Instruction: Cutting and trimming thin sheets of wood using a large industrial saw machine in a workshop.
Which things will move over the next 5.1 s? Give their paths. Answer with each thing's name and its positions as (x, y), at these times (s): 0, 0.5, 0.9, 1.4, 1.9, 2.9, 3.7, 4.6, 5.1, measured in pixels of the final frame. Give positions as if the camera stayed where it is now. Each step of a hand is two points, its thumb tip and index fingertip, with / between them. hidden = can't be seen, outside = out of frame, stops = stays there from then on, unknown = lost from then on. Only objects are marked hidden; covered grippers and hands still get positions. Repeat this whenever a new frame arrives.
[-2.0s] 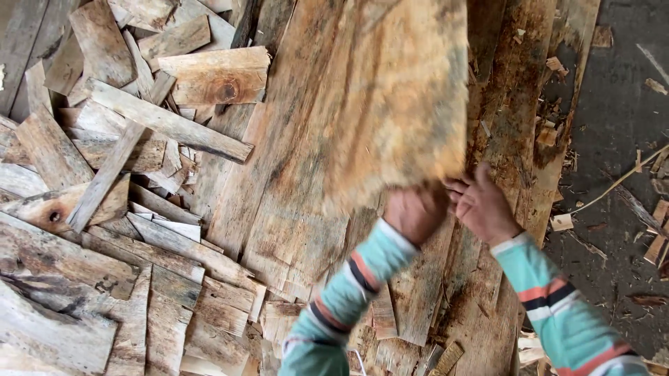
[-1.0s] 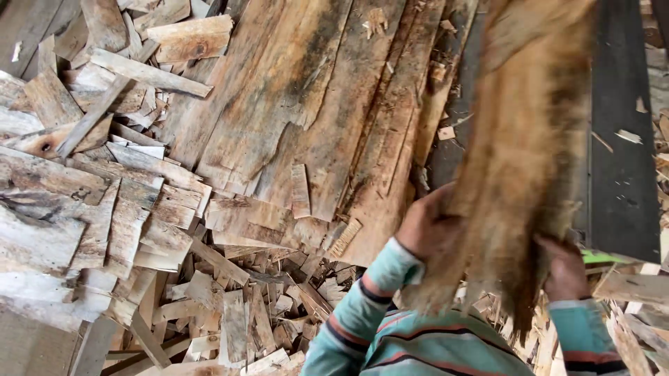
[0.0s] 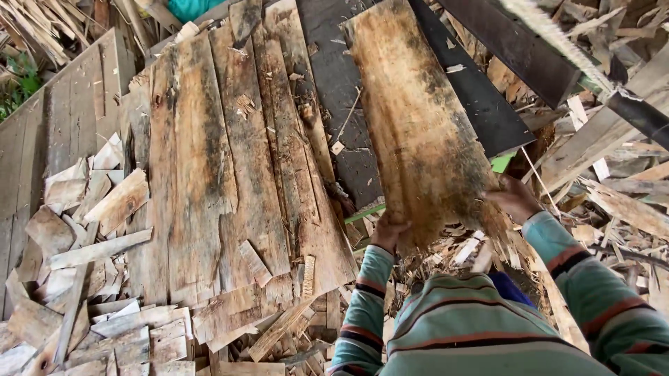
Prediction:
long brown wood veneer sheet: (420, 125) (447, 114) (451, 105) (438, 88) (443, 87) (444, 97) (425, 117) (455, 53) (447, 112)
green cutter blade lever with black handle: (544, 52) (544, 52) (551, 57) (552, 51) (556, 49) (539, 84) (551, 57) (571, 35) (571, 35)
left hand: (408, 221)/(399, 208) (432, 225)/(426, 210) (437, 201)/(431, 188) (424, 167)/(418, 158) (430, 157)/(422, 144) (435, 166)/(425, 155) (428, 221)/(420, 214) (468, 160)/(476, 153) (446, 195)/(439, 189)
right hand: (483, 192)/(497, 174) (566, 169)/(549, 164) (616, 138)/(599, 126) (607, 131)/(599, 108) (608, 130)/(606, 101) (586, 172)/(586, 155) (628, 125)/(589, 142) (493, 147)/(489, 127) (601, 146)/(600, 126)

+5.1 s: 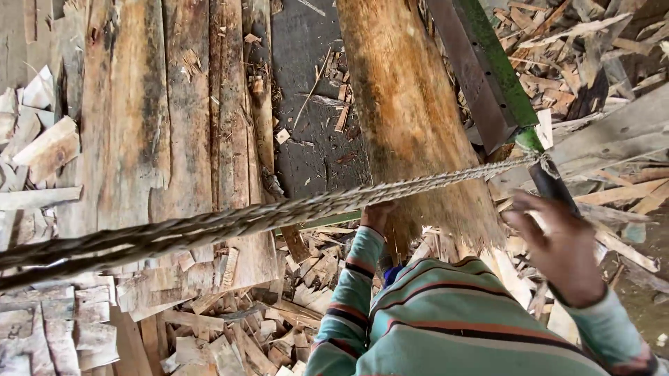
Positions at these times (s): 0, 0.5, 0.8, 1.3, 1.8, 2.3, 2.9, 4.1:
long brown wood veneer sheet: (410, 115) (415, 104) (414, 95) (414, 95) (405, 96) (401, 90) (329, 123) (304, 133)
green cutter blade lever with black handle: (504, 89) (501, 90) (499, 96) (492, 109) (520, 92) (513, 95) (526, 103) (516, 113)
left hand: (395, 202)/(391, 194) (390, 180)/(387, 172) (389, 162)/(385, 154) (391, 166)/(387, 158) (376, 160)/(379, 160) (382, 141)/(379, 135) (359, 158)/(364, 158) (310, 153)/(310, 151)
right hand: (505, 217)/(512, 193) (524, 214)/(539, 204) (521, 210)/(538, 199) (512, 221)/(528, 209) (535, 207)/(546, 197) (524, 197)/(536, 202) (538, 199)/(552, 190) (532, 208)/(549, 194)

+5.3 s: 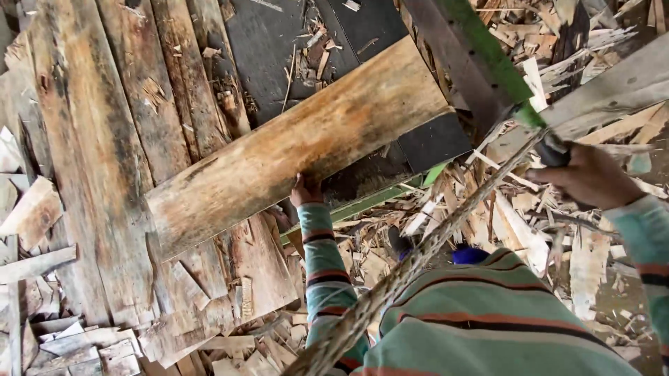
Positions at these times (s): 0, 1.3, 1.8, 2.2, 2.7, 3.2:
long brown wood veneer sheet: (301, 148) (151, 302) outside stops
left hand: (296, 176)/(303, 174) (197, 285)/(193, 281) (138, 360)/(146, 348) (198, 297)/(209, 288) (152, 260)/(157, 259) (146, 265)/(153, 265)
right hand: (533, 179)/(552, 179) (366, 205)/(352, 197) (142, 328)/(144, 298) (243, 274)/(243, 261) (258, 268)/(259, 257) (251, 268)/(253, 259)

